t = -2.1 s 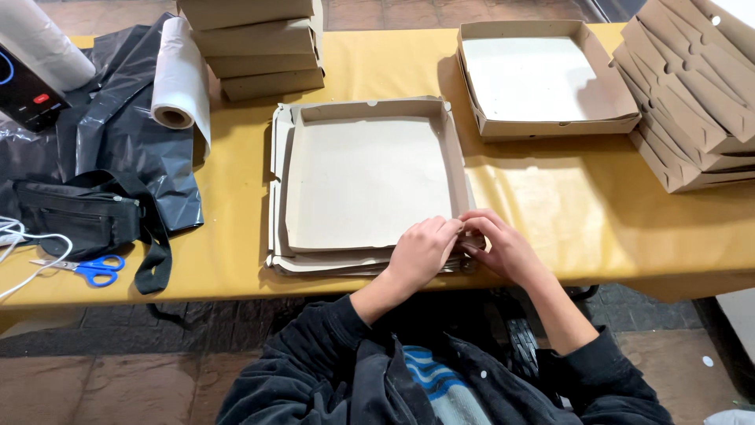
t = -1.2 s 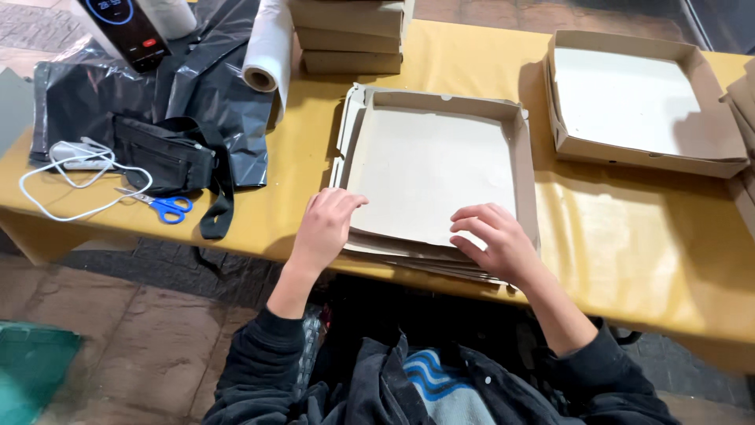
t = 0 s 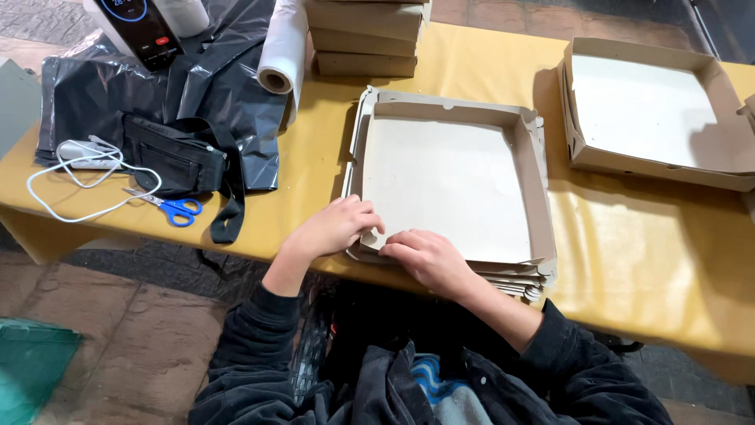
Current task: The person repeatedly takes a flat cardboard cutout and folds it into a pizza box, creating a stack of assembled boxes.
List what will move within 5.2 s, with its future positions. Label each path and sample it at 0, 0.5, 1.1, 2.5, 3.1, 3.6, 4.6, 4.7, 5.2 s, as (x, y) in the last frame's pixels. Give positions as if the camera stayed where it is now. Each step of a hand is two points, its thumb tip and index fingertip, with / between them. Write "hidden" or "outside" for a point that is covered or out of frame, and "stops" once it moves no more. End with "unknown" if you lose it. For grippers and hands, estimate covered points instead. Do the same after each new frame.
shallow cardboard pizza box tray: (451, 185) (450, 183) (446, 179) (451, 177) (447, 192) (440, 186) (432, 186) (434, 186) (424, 181)
left hand: (371, 229)/(372, 233) (371, 228)/(381, 231) (368, 235)/(373, 209) (438, 251)/(436, 246) (379, 219)/(385, 217) (402, 274)/(407, 266) (483, 275)/(500, 257) (487, 277)/(499, 261) (483, 267)/(472, 267)
right hand: (391, 252)/(385, 252) (418, 258)/(412, 254) (519, 241)/(513, 228) (549, 221)/(541, 218) (479, 264)/(484, 264) (463, 258)/(470, 248) (501, 278)/(498, 268) (503, 279)/(501, 271) (494, 278)/(495, 266)

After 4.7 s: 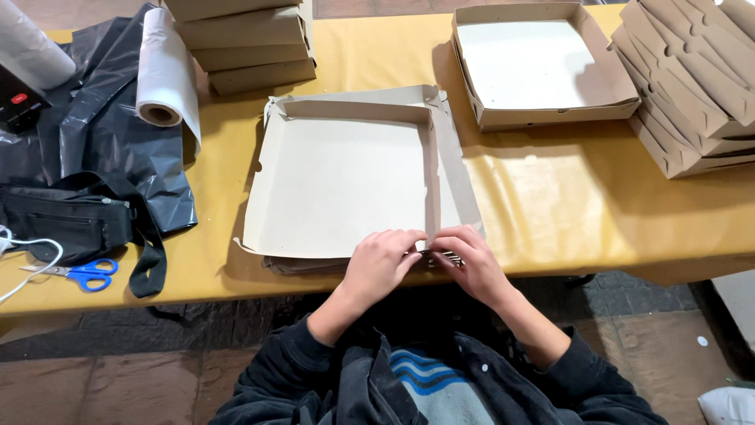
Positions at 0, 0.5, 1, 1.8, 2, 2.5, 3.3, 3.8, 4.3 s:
shallow cardboard pizza box tray: (347, 182) (339, 179) (350, 191) (379, 171) (378, 169) (366, 175) stops
left hand: (420, 255)/(426, 238) (415, 247)/(407, 249) (408, 282)/(402, 277) (330, 255)/(329, 250) (315, 246)/(314, 241) (294, 236)/(304, 236) (443, 231)/(441, 224) (443, 225)/(446, 214) (436, 261)/(437, 232)
right hand: (433, 254)/(430, 247) (428, 255)/(424, 243) (452, 223)/(435, 213) (460, 213)/(457, 207) (459, 216)/(454, 212) (458, 228)/(451, 225) (455, 227)/(453, 217) (454, 224)/(457, 213) (476, 206)/(473, 210)

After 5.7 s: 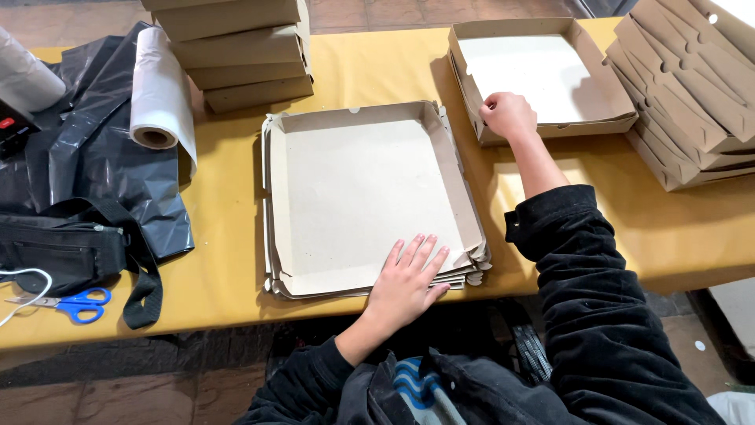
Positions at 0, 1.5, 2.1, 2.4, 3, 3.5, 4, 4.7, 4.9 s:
shallow cardboard pizza box tray: (368, 198) (362, 258) hidden hidden hidden hidden hidden hidden hidden
shallow cardboard pizza box tray: (537, 78) (367, 158) (372, 196) (372, 195) (374, 196) (372, 199) (363, 205) stops
left hand: (450, 287)/(447, 250) (459, 299)/(462, 278) (454, 261)/(460, 250) (457, 250)/(468, 235) (454, 243)/(463, 232) (416, 248)/(414, 232) (293, 266)/(300, 263) (301, 257)/(310, 254) (304, 258)/(311, 255)
right hand: (483, 109)/(483, 110) (452, 219)/(448, 219) (460, 252)/(458, 242) (464, 242)/(466, 230) (465, 241)/(469, 222) (485, 240)/(470, 228) (364, 271)/(357, 267) (331, 281)/(318, 276) (335, 286)/(321, 280)

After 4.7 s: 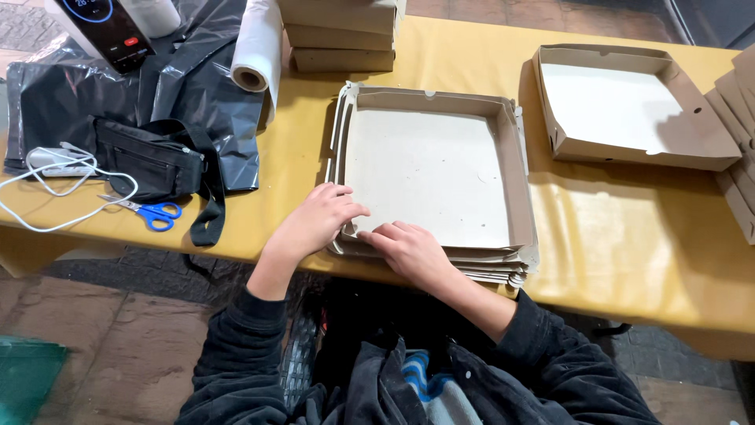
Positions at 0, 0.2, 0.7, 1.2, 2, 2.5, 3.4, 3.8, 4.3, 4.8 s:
shallow cardboard pizza box tray: (432, 172) (432, 174) (436, 175) (432, 175) (425, 176) (421, 178) (421, 160) stops
left hand: (351, 217)/(360, 216) (354, 218)/(360, 217) (416, 266)/(417, 243) (418, 254)/(423, 249) (360, 224)/(373, 223) (350, 209)/(360, 203) (379, 228)/(380, 222) (471, 244)/(478, 231) (484, 235)/(499, 222) (489, 233)/(498, 221)
right hand: (377, 244)/(365, 237) (380, 250)/(368, 241) (440, 250)/(440, 243) (533, 197)/(522, 188) (509, 218)/(507, 214) (438, 248)/(442, 246) (494, 237)/(496, 236) (489, 246)/(488, 238) (495, 245)/(500, 231) (499, 244)/(503, 240)

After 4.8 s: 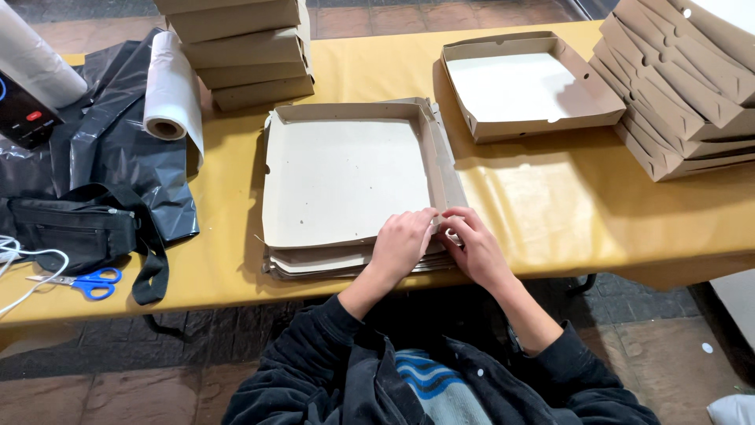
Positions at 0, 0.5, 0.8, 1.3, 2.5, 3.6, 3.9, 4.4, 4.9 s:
shallow cardboard pizza box tray: (354, 177) (353, 178) (350, 181) (364, 198) (359, 182) (359, 182) (358, 180) (361, 179) (359, 188)
left hand: (430, 228)/(435, 215) (436, 235)/(435, 225) (431, 244)/(428, 241) (412, 283)/(409, 281) (366, 247)/(363, 243) (436, 224)/(442, 214) (437, 223)/(444, 214) (442, 230)/(444, 221) (443, 262)/(443, 231)
right hand: (440, 237)/(442, 232) (446, 234)/(448, 230) (457, 228)/(448, 227) (462, 211)/(453, 204) (418, 238)/(413, 235) (448, 231)/(450, 226) (448, 229)/(451, 225) (458, 220)/(465, 222) (474, 202)/(476, 197)

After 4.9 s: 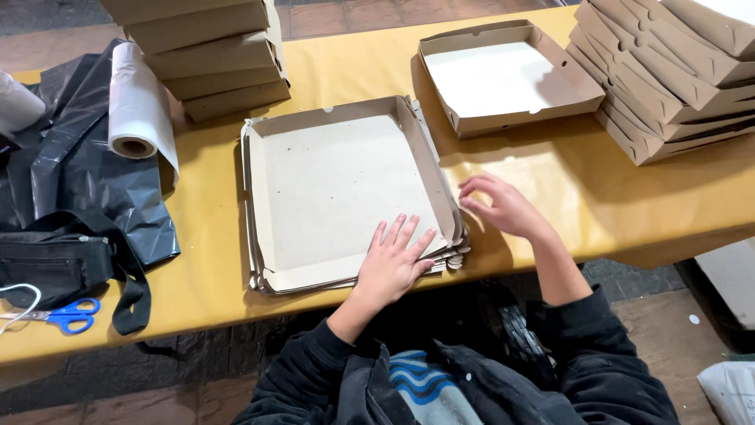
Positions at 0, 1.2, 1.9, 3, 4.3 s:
shallow cardboard pizza box tray: (344, 194) (351, 195) (349, 194) (329, 255) hidden
shallow cardboard pizza box tray: (504, 78) (504, 78) (510, 71) (334, 152) (344, 184)
left hand: (436, 263)/(433, 232) (439, 268)/(438, 234) (438, 268)/(437, 233) (429, 260)/(426, 252) (431, 229)/(429, 217)
right hand: (463, 200)/(464, 195) (455, 148)/(456, 132) (465, 127)/(472, 118) (437, 206)/(436, 201) (443, 221)/(447, 220)

